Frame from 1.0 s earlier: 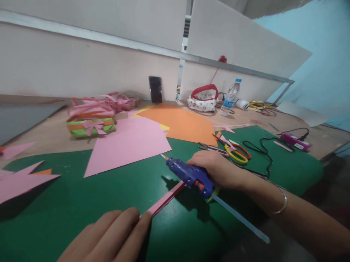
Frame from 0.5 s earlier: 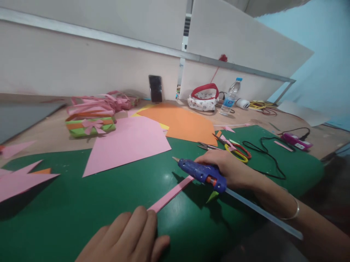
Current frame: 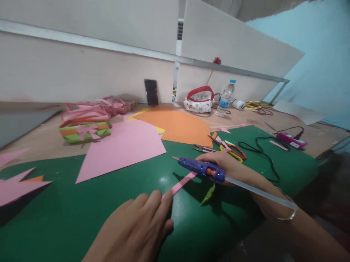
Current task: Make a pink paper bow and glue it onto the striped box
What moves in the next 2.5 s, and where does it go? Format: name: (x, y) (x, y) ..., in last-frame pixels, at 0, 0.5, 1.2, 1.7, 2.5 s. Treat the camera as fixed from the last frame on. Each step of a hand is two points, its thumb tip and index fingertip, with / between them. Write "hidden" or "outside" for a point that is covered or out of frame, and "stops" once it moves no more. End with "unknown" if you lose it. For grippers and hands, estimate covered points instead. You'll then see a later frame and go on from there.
blue hot glue gun: (203, 169) (226, 139) (270, 123) (247, 133) (246, 134)
folded pink paper strip: (174, 189) (189, 174) (194, 168) (189, 173) (185, 192)
left hand: (164, 220)/(170, 207) (175, 188)/(189, 183) (184, 177)/(204, 169) unknown
right hand: (203, 176)/(194, 169) (213, 152)/(210, 147) (262, 132)/(260, 127) (244, 130)/(243, 127) (191, 178)/(190, 182)

